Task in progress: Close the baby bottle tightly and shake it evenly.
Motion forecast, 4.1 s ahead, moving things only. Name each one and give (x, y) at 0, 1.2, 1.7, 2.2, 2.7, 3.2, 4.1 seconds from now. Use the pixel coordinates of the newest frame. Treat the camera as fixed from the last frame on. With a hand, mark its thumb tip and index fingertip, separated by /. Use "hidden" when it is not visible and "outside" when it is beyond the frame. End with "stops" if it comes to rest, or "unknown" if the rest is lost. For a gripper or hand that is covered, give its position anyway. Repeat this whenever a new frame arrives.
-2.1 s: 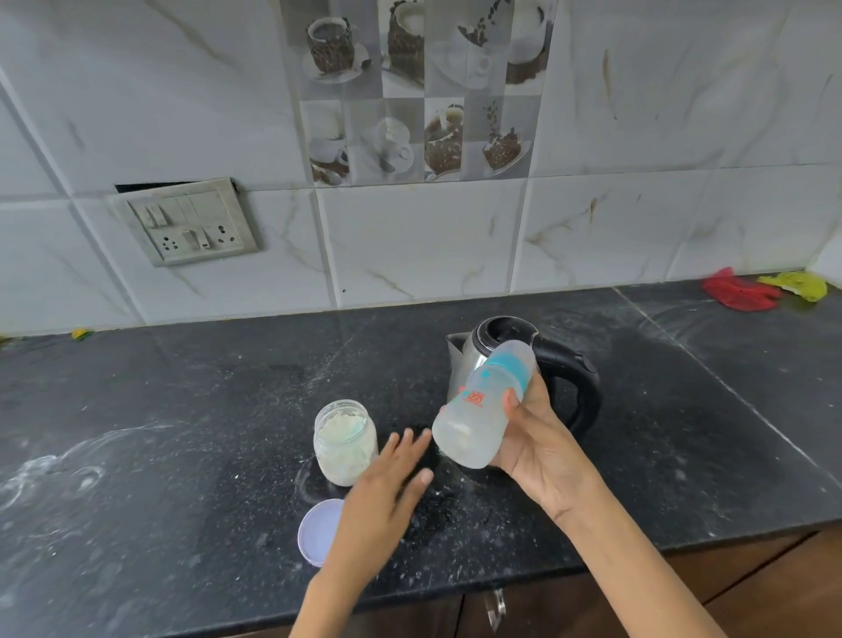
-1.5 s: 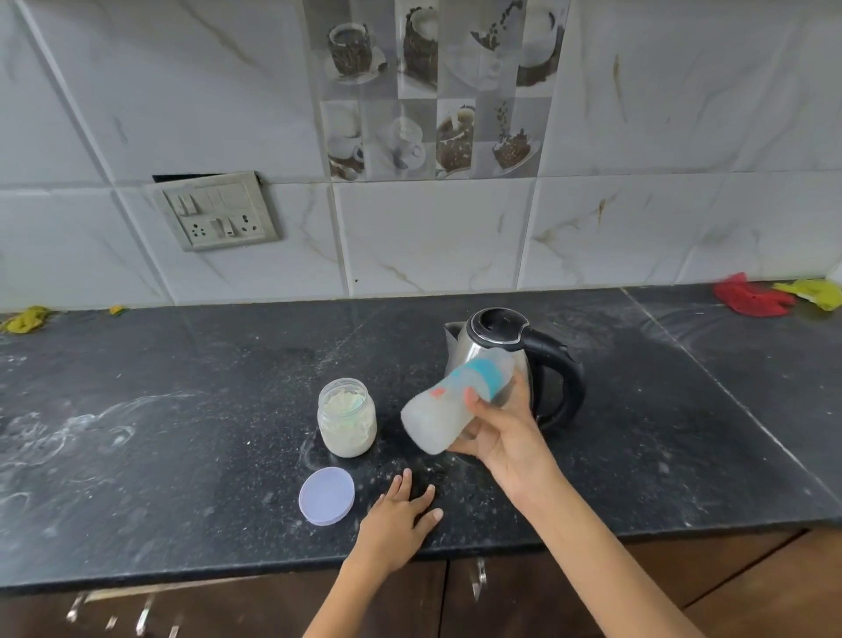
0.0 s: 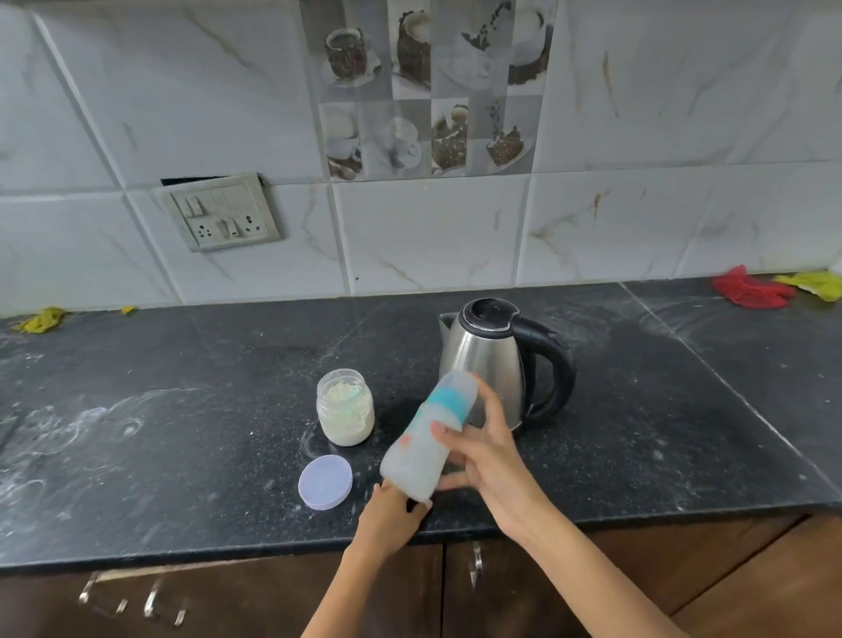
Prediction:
baby bottle with blue collar: (429, 437) (429, 447) (475, 423) (444, 431) (428, 437) (456, 402) (463, 402)
right hand: (435, 424)/(465, 372) (447, 425)/(452, 390) (469, 394)/(453, 395) (445, 436)/(472, 369) (429, 443)/(465, 377) (447, 412)/(483, 370) (457, 405)/(495, 371)

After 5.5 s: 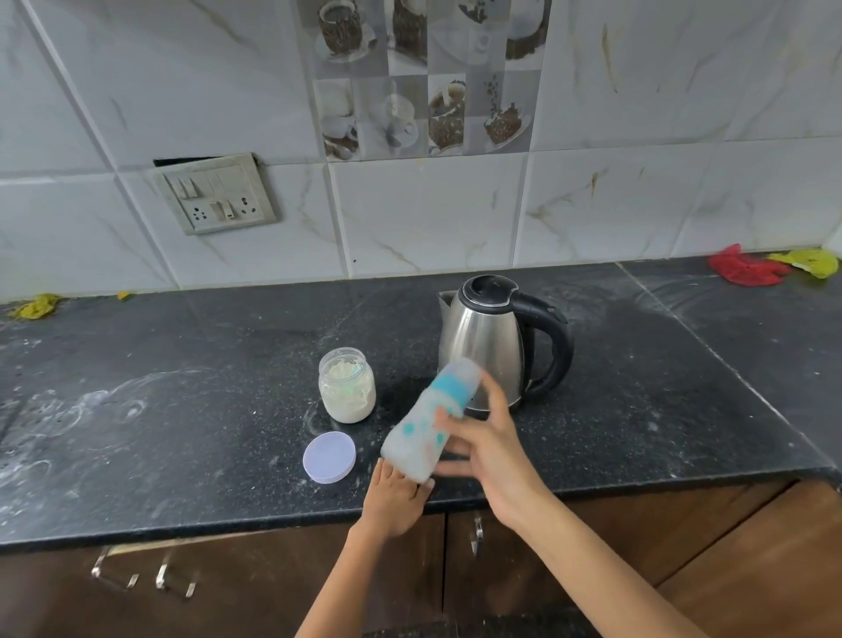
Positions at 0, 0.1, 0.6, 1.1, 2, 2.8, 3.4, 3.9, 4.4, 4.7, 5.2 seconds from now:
baby bottle with blue collar: (432, 421) (415, 439) (459, 396) (450, 437) (448, 411) (481, 377) (481, 377) (443, 417) (429, 436) (440, 422) (472, 391)
left hand: (429, 478)/(421, 444) (427, 481)/(421, 446) (427, 474)/(423, 439) (425, 477)/(419, 438) (427, 475)/(422, 441) (426, 473)/(422, 438) (427, 474)/(422, 439) (425, 474)/(421, 438) (426, 486)/(403, 452) (426, 484)/(411, 449) (424, 467)/(417, 434)
right hand: (435, 413)/(470, 366) (423, 428)/(449, 379) (478, 383)/(454, 380) (446, 434)/(456, 388) (446, 408)/(481, 358) (475, 374)/(504, 350) (476, 373)/(502, 350) (455, 388)/(482, 357) (434, 416)/(459, 372) (445, 406)/(470, 366) (475, 380)/(495, 357)

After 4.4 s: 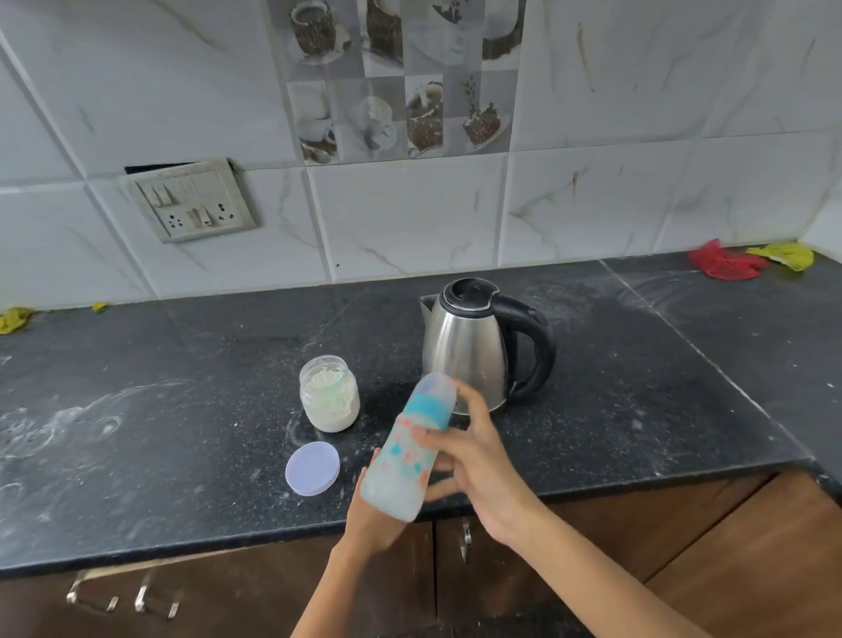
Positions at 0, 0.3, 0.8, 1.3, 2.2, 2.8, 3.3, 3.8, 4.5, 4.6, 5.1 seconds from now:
baby bottle with blue collar: (409, 447) (420, 432) (453, 398) (452, 450) (459, 395) (463, 382) (410, 441) (446, 391) (417, 413) (401, 444) (443, 434)
left hand: (413, 494)/(389, 460) (413, 492)/(397, 456) (410, 475)/(403, 441) (410, 482)/(406, 443) (414, 483)/(408, 446) (411, 479)/(406, 443) (414, 480)/(409, 444) (413, 479)/(406, 441) (417, 486)/(406, 449) (416, 491)/(402, 454) (415, 481)/(409, 445)
right hand: (413, 427)/(440, 380) (425, 416)/(451, 373) (456, 388)/(477, 363) (443, 441)/(443, 422) (447, 395)/(486, 361) (453, 379)/(493, 351) (418, 418)/(448, 369) (442, 385)/(475, 354) (411, 416)/(445, 368) (394, 447)/(428, 382) (426, 458)/(453, 401)

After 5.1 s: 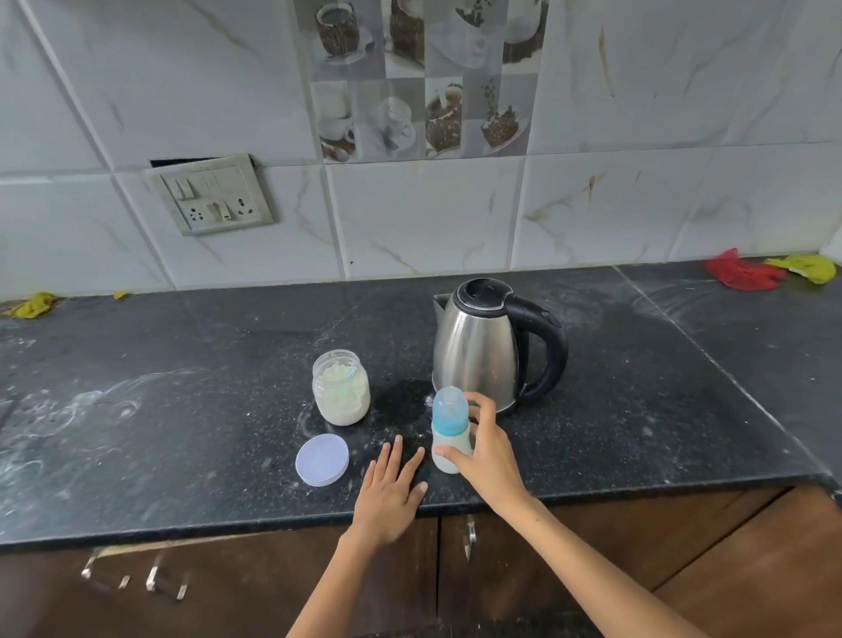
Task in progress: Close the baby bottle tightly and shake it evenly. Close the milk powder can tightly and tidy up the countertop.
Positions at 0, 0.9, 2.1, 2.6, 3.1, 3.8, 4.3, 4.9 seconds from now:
round lavender jar lid: (322, 459) (322, 457) (370, 377) (344, 370) (326, 383) stops
clear jar of milk powder: (341, 388) (341, 388) (341, 388) (333, 395) (329, 408) stops
left hand: (421, 477)/(417, 442) (357, 469)/(338, 437) (342, 404)/(293, 371) (352, 398)/(322, 372) (345, 411)/(318, 379) (342, 411)/(318, 380) (345, 412)/(318, 382) (338, 408)/(317, 383)
right hand: (434, 454)/(462, 399) (393, 498)/(398, 478) (367, 365)/(374, 358) (331, 380)/(340, 346) (316, 401)/(305, 367) (305, 395)/(336, 368) (329, 367)/(349, 374) (308, 388)/(329, 359)

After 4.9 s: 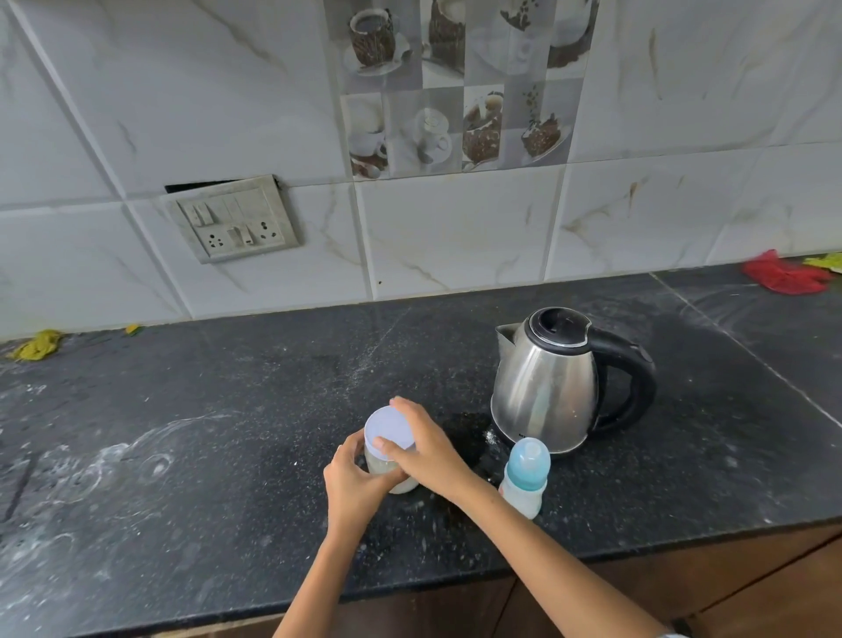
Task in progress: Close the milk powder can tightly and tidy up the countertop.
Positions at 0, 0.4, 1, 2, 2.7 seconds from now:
baby bottle with blue collar: (525, 479) (525, 479) (525, 479) (466, 434) (462, 429)
left hand: (409, 462)/(379, 431) (402, 464)/(379, 433) (409, 464)/(378, 433) (411, 445)/(394, 403) (406, 434)/(393, 408)
right hand: (377, 442)/(391, 404) (376, 460)/(381, 405) (382, 441)/(396, 395) (461, 440)/(465, 400) (461, 430)/(455, 387)

